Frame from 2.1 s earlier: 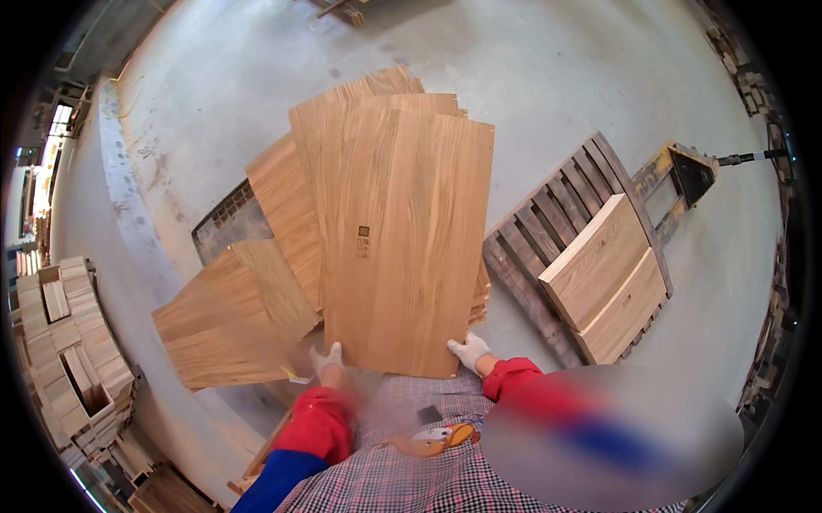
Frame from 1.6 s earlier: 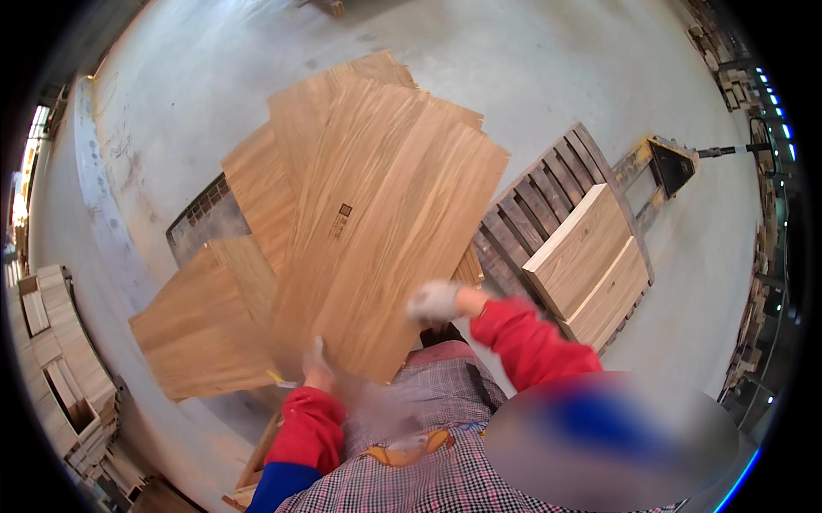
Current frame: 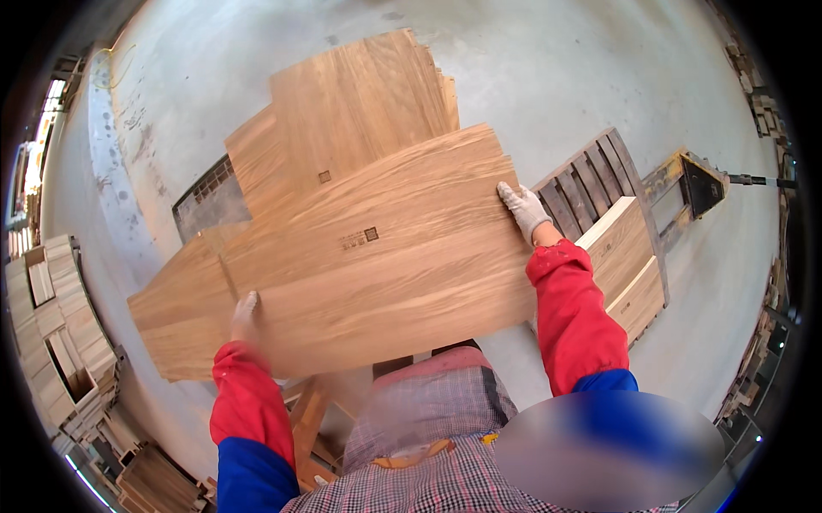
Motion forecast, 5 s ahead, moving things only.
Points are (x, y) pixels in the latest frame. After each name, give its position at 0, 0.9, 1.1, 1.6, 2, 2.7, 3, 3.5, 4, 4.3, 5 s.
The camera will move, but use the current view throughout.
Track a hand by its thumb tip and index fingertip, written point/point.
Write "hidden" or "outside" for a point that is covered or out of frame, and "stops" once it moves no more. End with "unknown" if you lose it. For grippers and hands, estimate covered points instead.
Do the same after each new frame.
bundle of stamped wooden panels: (383, 267) (415, 286) (409, 314) (406, 288) (429, 342) (550, 428) (580, 441) (600, 437) (614, 414) (619, 406) (621, 331)
left hand: (250, 297)/(253, 295) (235, 299)/(222, 285) (243, 295)/(230, 280) (235, 295)/(226, 277) (276, 284)/(265, 265) (569, 358)/(554, 326) (621, 379)/(612, 354) (633, 390)/(622, 368) (580, 390)/(566, 381) (594, 396)/(567, 389) (564, 362)/(559, 359)
right hand: (500, 185)/(500, 186) (560, 293)/(561, 267) (568, 298)/(562, 280) (539, 295)/(551, 271) (547, 353)/(543, 356) (553, 473)/(541, 467) (560, 489)/(550, 485) (593, 473)/(584, 467) (650, 420)/(640, 420) (661, 397)/(653, 398) (672, 279)/(667, 279)

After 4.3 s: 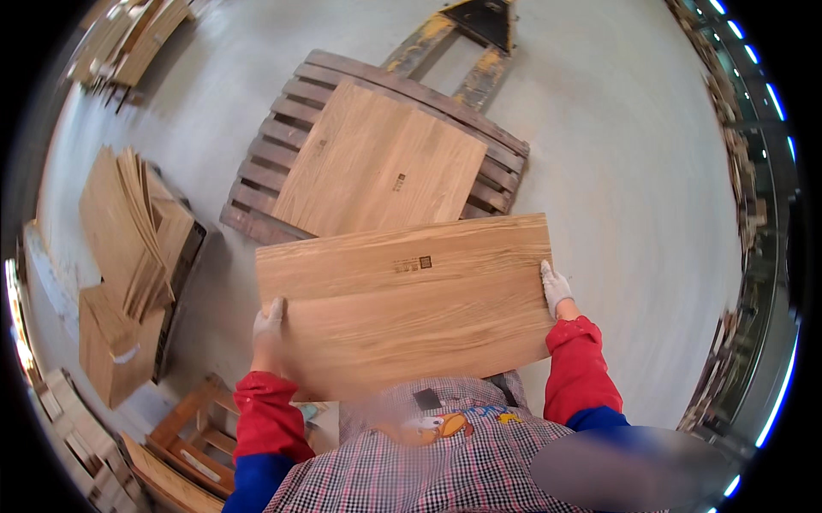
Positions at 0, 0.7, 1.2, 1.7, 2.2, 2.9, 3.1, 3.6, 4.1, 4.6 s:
bundle of stamped wooden panels: (411, 305) (426, 210) (421, 203) (414, 206) (411, 202) (422, 195) (423, 202) (424, 191) stops
left hand: (281, 296)/(274, 303) (359, 286)/(367, 286) (375, 284)/(382, 291) (381, 281)/(380, 293) (362, 257)/(346, 252) (352, 262)/(334, 259) (356, 280)/(355, 288) (368, 284)/(372, 286) (365, 278)/(359, 287) (365, 233)/(350, 229)
right hand: (544, 260)/(543, 271) (474, 117)/(482, 123) (458, 114)/(462, 118) (465, 118)/(471, 108) (455, 251)/(450, 255) (453, 241)/(458, 242) (476, 172)/(486, 157) (471, 135)/(469, 136) (474, 137)/(477, 127) (458, 234)/(456, 241)

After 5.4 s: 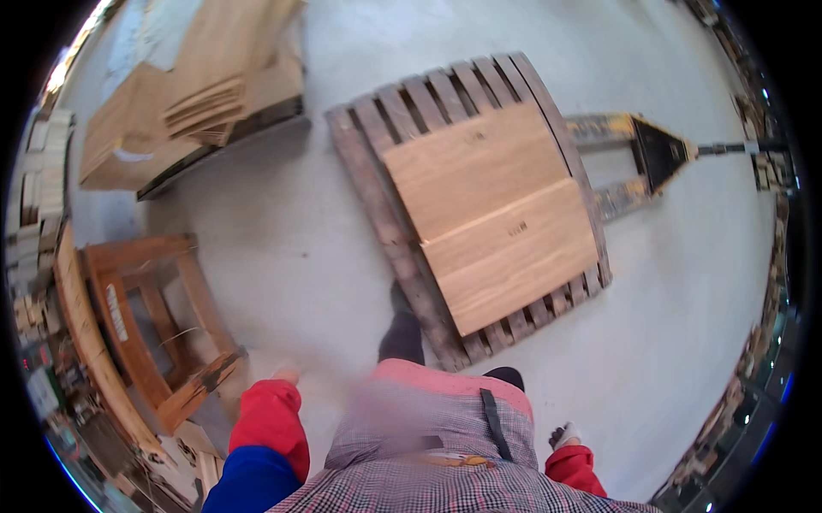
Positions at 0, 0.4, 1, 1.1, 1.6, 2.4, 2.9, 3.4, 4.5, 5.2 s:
bundle of stamped wooden panels: (225, 38) (225, 38) (225, 38) (225, 38) (225, 38) (219, 37) (218, 36) (220, 37) (205, 58) (201, 75)
left hand: (307, 369)/(300, 357) (283, 374)/(280, 363) (236, 308)/(238, 298) (218, 281)/(221, 272) (188, 174)/(195, 174) (183, 111)/(183, 128) (180, 109)/(179, 122) (177, 125)/(175, 133) (156, 155)/(165, 163) (150, 149)/(150, 156)
right hand: (568, 419)/(563, 422) (445, 350)/(440, 332) (426, 330)/(426, 326) (380, 289)/(385, 281) (276, 96)/(290, 96) (266, 103)/(282, 99) (245, 108)/(266, 105) (233, 111)/(254, 117) outside (324, 21)/(339, 32)

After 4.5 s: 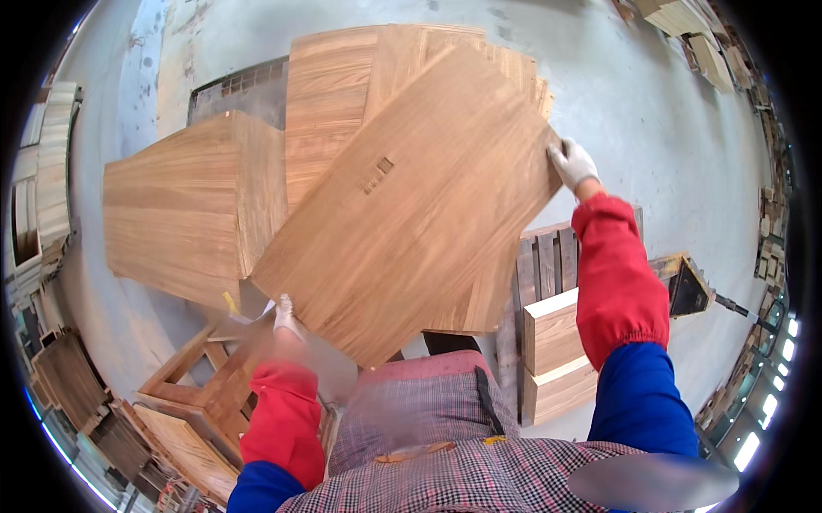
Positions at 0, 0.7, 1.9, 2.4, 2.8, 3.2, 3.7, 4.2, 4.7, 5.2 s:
bundle of stamped wooden panels: (411, 205) (432, 273) (491, 256) (493, 250) (470, 289) (472, 395) (477, 460) (505, 497) (563, 483) (593, 444)
left hand: (286, 295)/(291, 293) (280, 293)/(269, 287) (230, 219)/(226, 184) (224, 211)/(227, 187) (229, 221)/(230, 216) (301, 273)/(284, 257) (472, 340)/(448, 300) (530, 430)/(522, 411) (542, 421)/(521, 400) (541, 416)/(520, 406)
right hand: (550, 148)/(560, 144) (572, 227)/(567, 225) (604, 286)/(604, 264) (594, 281)/(606, 265) (590, 290)/(585, 293) (555, 405)/(541, 407) (495, 489)/(484, 481) (486, 511)/(475, 505) (565, 487)/(554, 484) (637, 425)/(631, 421)

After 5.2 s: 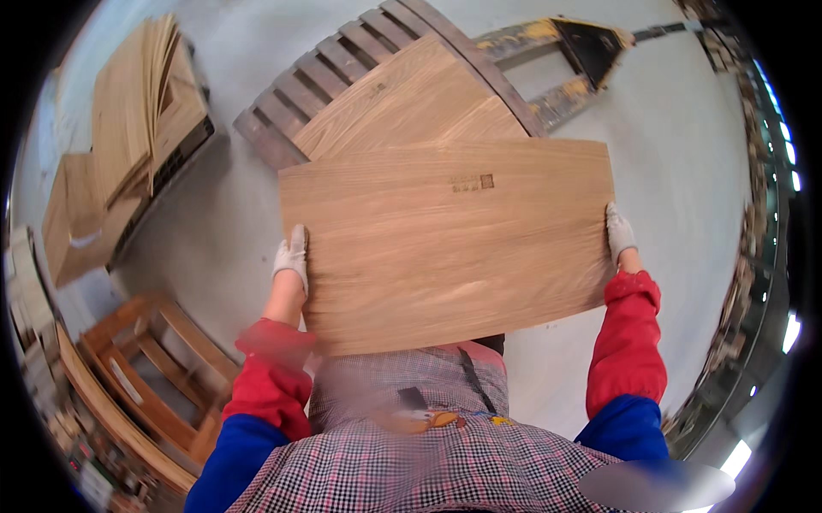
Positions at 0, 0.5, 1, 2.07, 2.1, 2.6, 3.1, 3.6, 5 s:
bundle of stamped wooden panels: (456, 241) (472, 208) (461, 198) (451, 197) (452, 196) (459, 193) stops
left hand: (298, 227)/(295, 237) (378, 262)/(378, 268) (387, 249)/(383, 263) (370, 236)/(361, 251) (368, 234)/(358, 245) (384, 221)/(368, 206) (426, 175)/(410, 155) (446, 123)/(425, 118) (384, 217)/(376, 207)
right hand: (609, 203)/(603, 211) (561, 128)/(560, 135) (546, 115)/(549, 122) (557, 209)/(559, 203) (544, 223)/(545, 221) (460, 274)/(458, 275) (502, 227)/(502, 226) (513, 204)/(511, 208) (481, 258)/(472, 257)

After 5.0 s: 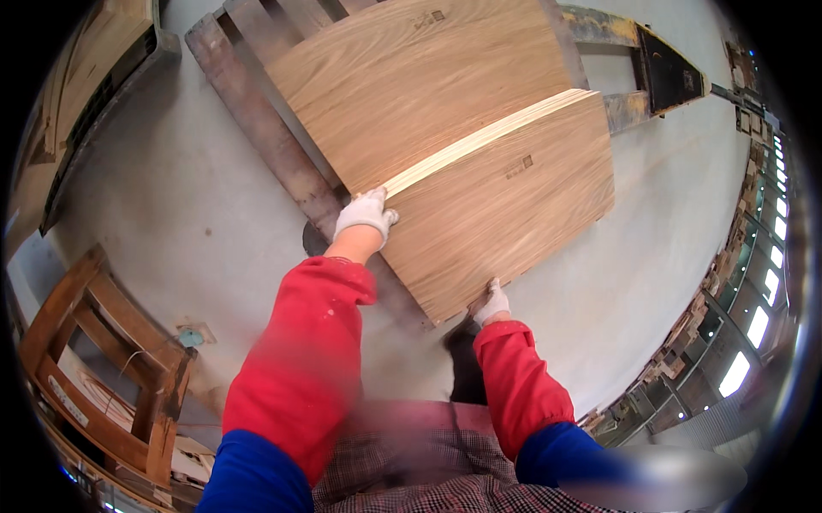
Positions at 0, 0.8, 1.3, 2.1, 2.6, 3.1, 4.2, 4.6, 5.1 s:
left hand: (393, 212)/(381, 191) (374, 207)/(363, 182) (446, 154)/(424, 125) (526, 109)/(500, 78) (291, 312)/(272, 288) (191, 401)/(188, 394) (60, 301)/(68, 284) (37, 205)/(43, 198) (35, 158)/(33, 160)
right hand: (494, 275)/(481, 269) (486, 266)/(489, 261) (558, 227)/(548, 224) (573, 208)/(560, 210) (550, 384)/(542, 382) (573, 355)/(576, 320) (113, 255)/(131, 224) (95, 62)/(116, 49) (93, 60)/(116, 44)

